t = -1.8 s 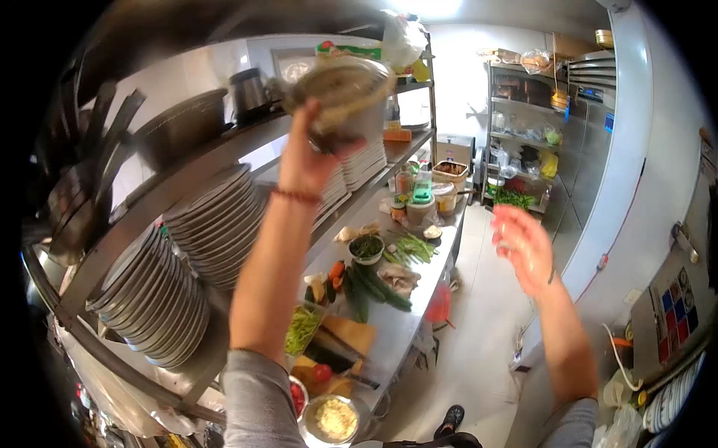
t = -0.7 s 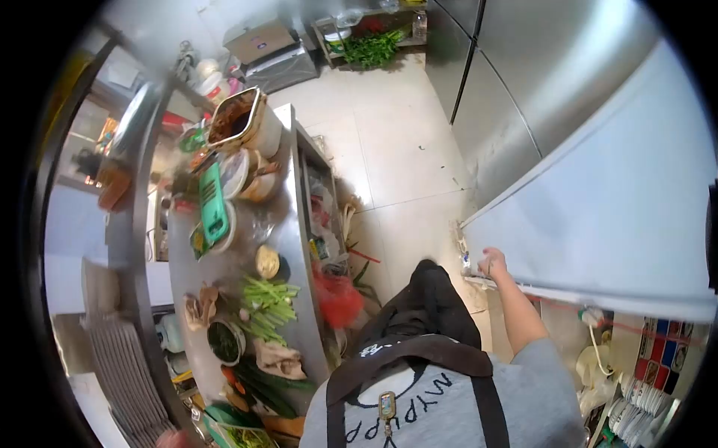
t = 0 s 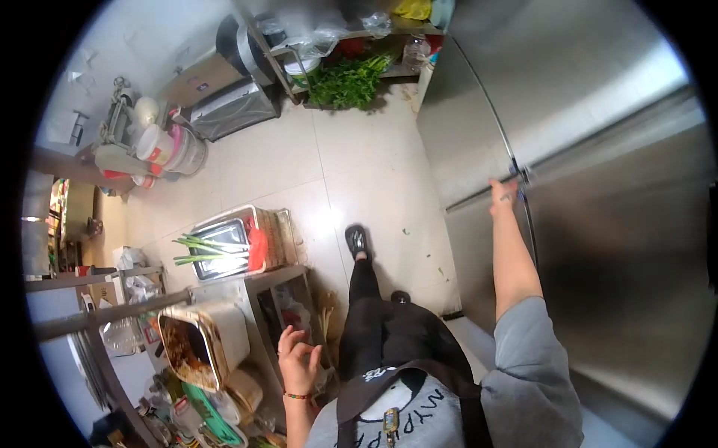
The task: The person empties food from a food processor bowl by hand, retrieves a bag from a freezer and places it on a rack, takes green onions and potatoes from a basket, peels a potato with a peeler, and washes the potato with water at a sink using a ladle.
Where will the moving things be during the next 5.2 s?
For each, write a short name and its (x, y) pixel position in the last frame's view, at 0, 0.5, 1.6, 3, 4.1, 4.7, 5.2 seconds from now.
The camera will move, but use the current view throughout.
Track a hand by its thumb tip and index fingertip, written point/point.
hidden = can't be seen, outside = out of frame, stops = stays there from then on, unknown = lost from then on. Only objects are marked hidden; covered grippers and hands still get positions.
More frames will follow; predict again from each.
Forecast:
stainless steel freezer door: (462, 132) (431, 111) (362, 125) stops
metal tray wrapped in a red plastic bag: hidden hidden (476, 153) (452, 147) (415, 186) (373, 209) (357, 289)
left hand: (318, 349)/(310, 351) (386, 122)/(385, 107) (352, 154)/(348, 142) (421, 134)/(428, 140) unknown
right hand: (490, 179)/(509, 180) (400, 167)/(393, 170) (478, 141)/(490, 141) (440, 157)/(441, 158) (458, 175)/(464, 181) (440, 235)/(446, 236) (384, 365)/(387, 368)

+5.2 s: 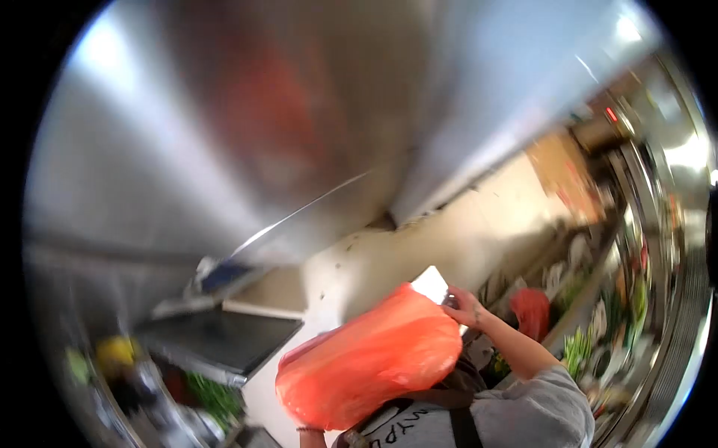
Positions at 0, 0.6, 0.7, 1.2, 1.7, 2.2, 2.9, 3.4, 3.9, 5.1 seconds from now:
metal tray wrapped in a red plastic bag: (370, 358) (623, 208) (620, 206) (617, 190) (641, 117) (633, 101) (636, 67) (626, 60) (611, 53) (607, 53)
right hand: (440, 309)/(443, 303) (608, 260)/(608, 262) (616, 271)/(619, 270) (625, 262)/(621, 259) (644, 164)/(646, 165) (637, 140)/(639, 143) (631, 94)/(633, 92) (619, 72)/(620, 72) (610, 66)/(609, 69) (597, 69)/(599, 73)

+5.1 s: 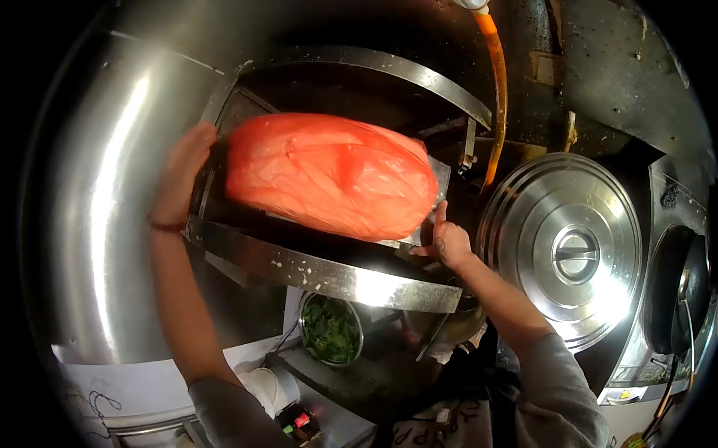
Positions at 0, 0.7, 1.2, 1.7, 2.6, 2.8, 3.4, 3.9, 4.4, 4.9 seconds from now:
metal tray wrapped in a red plastic bag: (332, 177) (352, 320) hidden hidden hidden hidden hidden hidden hidden hidden
left hand: (202, 137)/(208, 126) (457, 419)/(454, 419) outside outside unknown
right hand: (415, 254)/(442, 210) (520, 445)/(536, 436) outside outside outside outside unknown

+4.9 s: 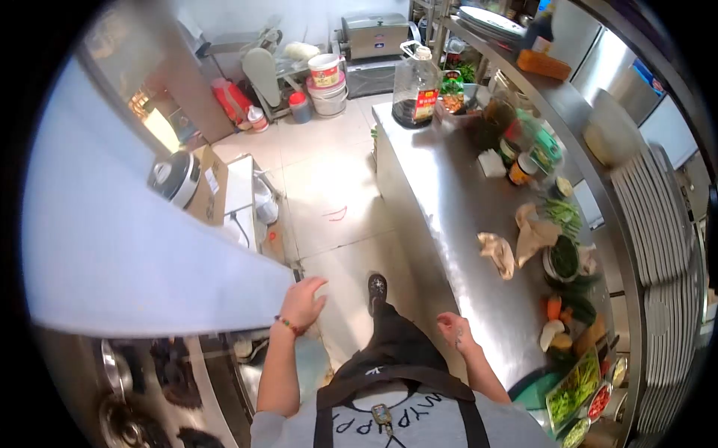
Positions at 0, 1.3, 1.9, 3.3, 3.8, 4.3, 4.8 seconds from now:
shallow rectangular metal tray: hidden (395, 103) (409, 129) (438, 130) stops
bunch of green onions: (375, 140) (375, 140) (405, 111) (430, 110) (425, 101) stops
left hand: (324, 297)/(325, 283) (306, 93)/(308, 94) (383, 101)/(383, 104) (421, 122)/(422, 123) (416, 125)/(419, 124) stops
right hand: (440, 325)/(438, 320) (371, 111)/(374, 113) (401, 127)/(402, 138) (429, 125)/(440, 127) (414, 127)/(425, 130) (386, 128)/(388, 126) (405, 137)/(408, 144)

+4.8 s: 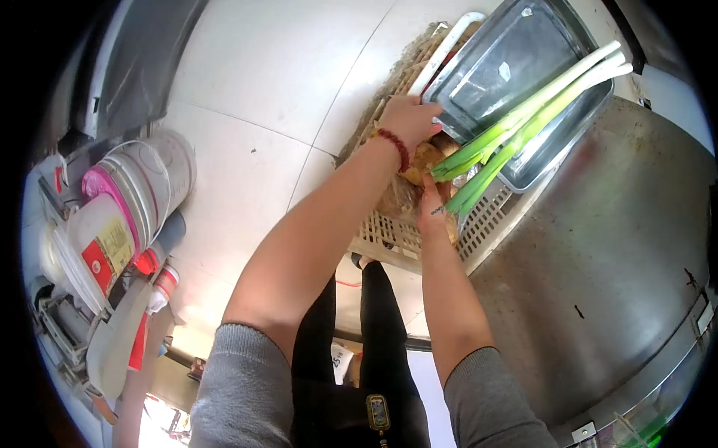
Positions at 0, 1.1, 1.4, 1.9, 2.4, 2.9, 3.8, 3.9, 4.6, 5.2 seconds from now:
shallow rectangular metal tray: (519, 92) (505, 95) (501, 88) stops
large round potato: (426, 162) (426, 249) (423, 251) (400, 262) (342, 277) (349, 277) (306, 328) (307, 320) (310, 411) outside
long oval potato: hidden hidden hidden hidden hidden hidden (445, 229) (440, 228) (468, 313) outside
left hand: (436, 116)/(438, 113) (408, 82)/(400, 89) (396, 58)/(384, 58) (392, 267)/(389, 243) (325, 282)/(335, 255) (326, 284)/(342, 255) (284, 338)/(303, 301) (284, 330)/(300, 295) (276, 433)/(300, 381) outside
right hand: (427, 171)/(438, 167) (429, 264)/(439, 255) (430, 264)/(437, 255) (402, 291)/(432, 262) (380, 199)/(386, 181) (466, 154)/(457, 142) (446, 220)/(460, 213) (440, 227)/(455, 219) (469, 346)/(456, 315) outside

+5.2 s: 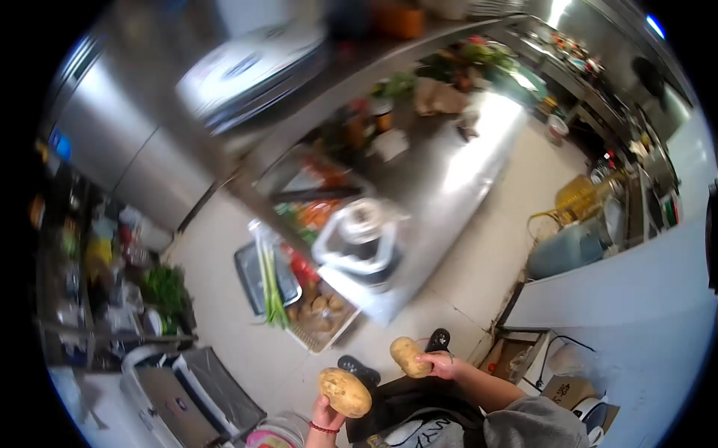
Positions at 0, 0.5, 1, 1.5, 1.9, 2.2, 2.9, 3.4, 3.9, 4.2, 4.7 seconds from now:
large round potato: (344, 392) (525, 250) (561, 146) (556, 102) (507, 91) (498, 92) stops
long oval potato: (411, 357) (565, 260) (594, 193) (586, 141) (574, 103) (560, 75) (542, 52) (540, 46) (531, 43) (523, 44) (510, 52)
metal vegetable peeler: hidden hidden hidden hidden hidden hidden hidden outside (520, 8) (521, 35) (523, 39)
left hand: (325, 398)/(337, 375) (519, 239)/(516, 237) (558, 135)/(554, 142) (554, 95)/(548, 100) (506, 85)/(497, 89) (497, 84)/(485, 78) (545, 51)/(536, 52) (544, 46)/(535, 46) (534, 42)/(526, 43) (522, 42)/(518, 44) (508, 51)/(505, 52)
right hand: (417, 359)/(410, 361) (572, 260)/(563, 261) (600, 194)/(593, 194) (590, 139)/(585, 140) (578, 101)/(573, 105) (565, 75)/(561, 77) (548, 41)/(540, 35) outside (524, 10)/(519, 9) (525, 35)/(520, 34) (525, 38)/(521, 38)

